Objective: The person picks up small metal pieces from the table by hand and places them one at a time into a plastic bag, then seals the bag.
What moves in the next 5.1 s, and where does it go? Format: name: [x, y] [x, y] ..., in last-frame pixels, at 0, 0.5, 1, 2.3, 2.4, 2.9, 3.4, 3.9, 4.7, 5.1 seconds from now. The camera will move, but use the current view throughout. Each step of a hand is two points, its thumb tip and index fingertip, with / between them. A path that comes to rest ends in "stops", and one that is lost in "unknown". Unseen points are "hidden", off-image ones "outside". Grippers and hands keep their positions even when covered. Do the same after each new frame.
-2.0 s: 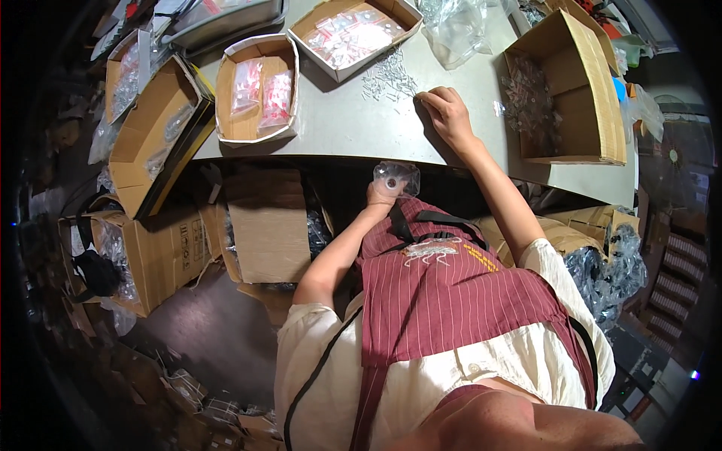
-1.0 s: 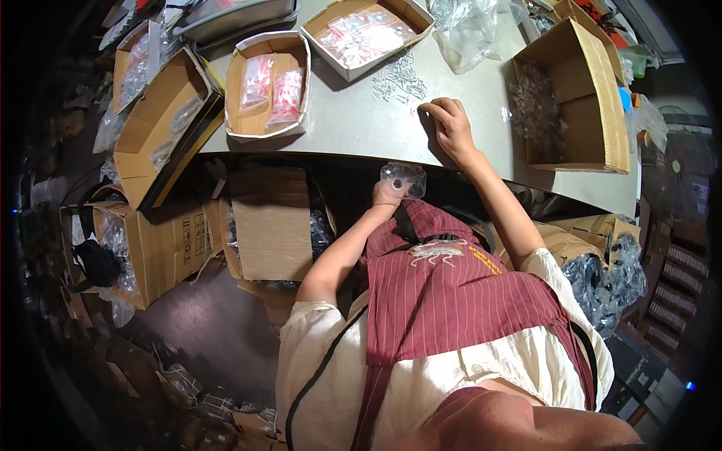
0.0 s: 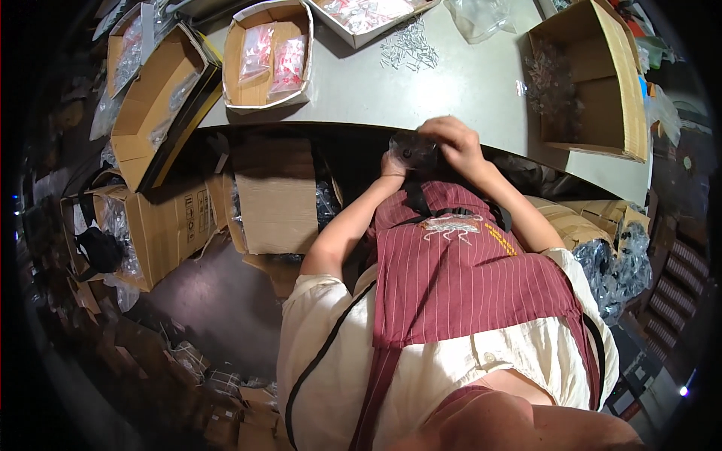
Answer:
few small metal pins: hidden hidden [438, 84] [438, 85] [440, 85] [440, 82] [442, 91] [425, 102] [433, 91] [433, 91]
right hand: [442, 140]/[423, 131] [417, 107]/[429, 70] [440, 116]/[445, 85] [453, 101]/[442, 81] [457, 101]/[444, 80] [458, 95]/[443, 74] [472, 95]/[456, 73] [439, 110]/[429, 98] [432, 81]/[431, 74] [451, 90]/[444, 75]

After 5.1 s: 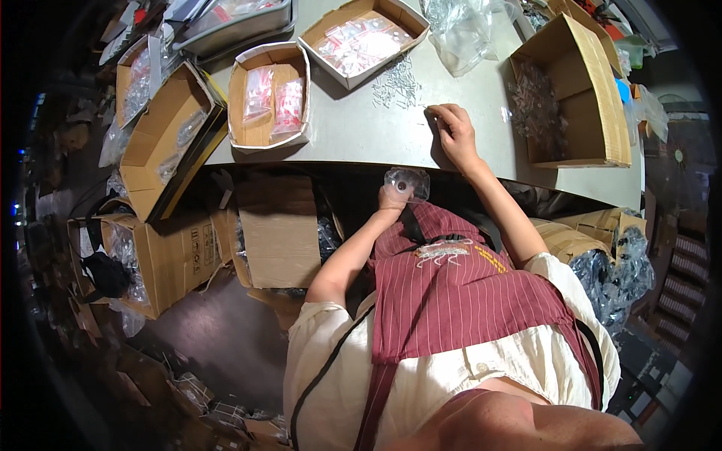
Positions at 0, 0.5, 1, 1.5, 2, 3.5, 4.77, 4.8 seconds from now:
small clear zip bag: [399, 192] [398, 191] [399, 190] [399, 193] [398, 195] [413, 176] hidden hidden
few small metal pins: [422, 126] [422, 126] [421, 118] [409, 152] hidden hidden hidden hidden
left hand: [413, 186]/[405, 188] [412, 183]/[403, 182] [407, 182]/[403, 180] [411, 181]/[403, 177] [410, 189]/[406, 182] [409, 175]/[406, 170] [377, 53]/[358, 49] [378, 57]/[358, 55]
right hand: [440, 123]/[432, 109] [441, 123]/[429, 99] [438, 134]/[423, 111] [431, 167]/[411, 148] [450, 166]/[437, 159] [421, 180]/[422, 172] [445, 149]/[444, 143] [446, 150]/[444, 144]

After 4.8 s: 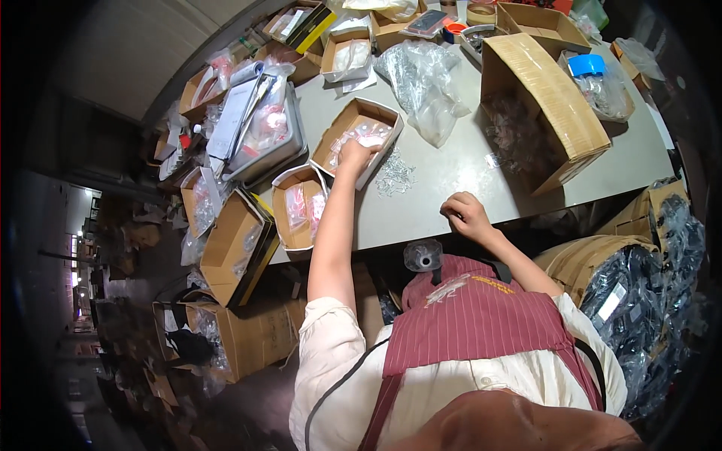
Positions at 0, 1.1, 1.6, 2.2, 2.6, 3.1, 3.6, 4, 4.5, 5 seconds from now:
small clear zip bag: [368, 143] [442, 209] [433, 219] [422, 234] [425, 239] [421, 240] [430, 239] [426, 250] [428, 239] [427, 236]
left hand: [376, 152]/[362, 155] [433, 206]/[432, 210] [430, 225]/[425, 216] [416, 234]/[415, 228] [419, 233]/[417, 233] [419, 238]/[416, 233] [427, 232]/[428, 242] [423, 239]/[427, 249] [431, 242]/[421, 229] [428, 242]/[420, 233]
right hand: [450, 213]/[446, 209] [438, 217]/[430, 197] [437, 222]/[427, 206] [427, 233]/[427, 228] [429, 238]/[430, 237] [425, 241]/[432, 242] [430, 239]/[441, 243] [429, 243]/[437, 250] [433, 232]/[437, 225] [432, 230]/[432, 225]

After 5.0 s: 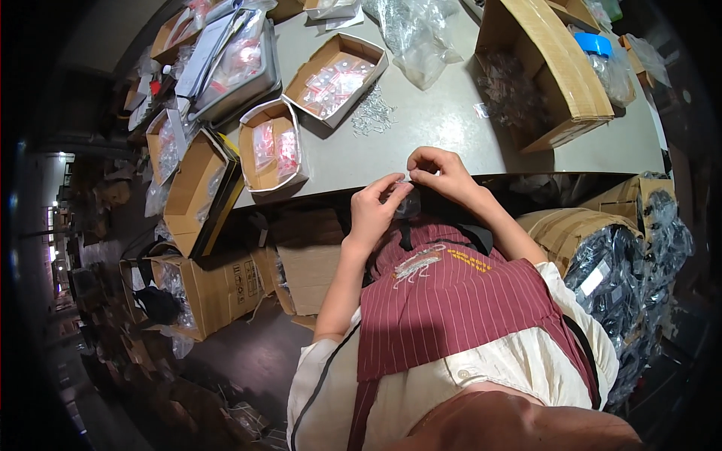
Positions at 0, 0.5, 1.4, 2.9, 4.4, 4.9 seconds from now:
small clear zip bag: [406, 180] [406, 193] [387, 184] hidden hidden hidden
left hand: [407, 187]/[399, 177] [406, 190]/[409, 189] [386, 181]/[383, 176] [354, 142]/[344, 161] [349, 140]/[345, 158] [347, 144]/[344, 163]
right hand: [413, 174]/[413, 169] [414, 194]/[413, 186] [412, 181]/[410, 177] [637, 404]/[623, 419] [590, 174]/[582, 199] [562, 175]/[551, 193]

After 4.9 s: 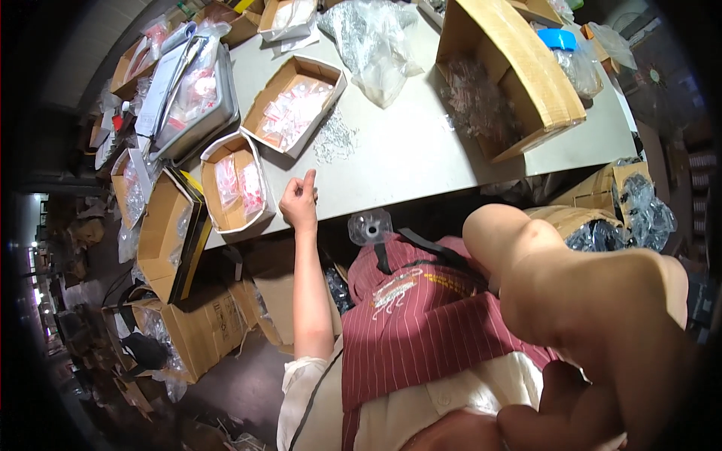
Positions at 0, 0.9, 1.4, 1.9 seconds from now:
right hand: [578, 266]/[565, 289] [589, 392]/[563, 370] [616, 411]/[582, 390] [638, 391]/[600, 373]

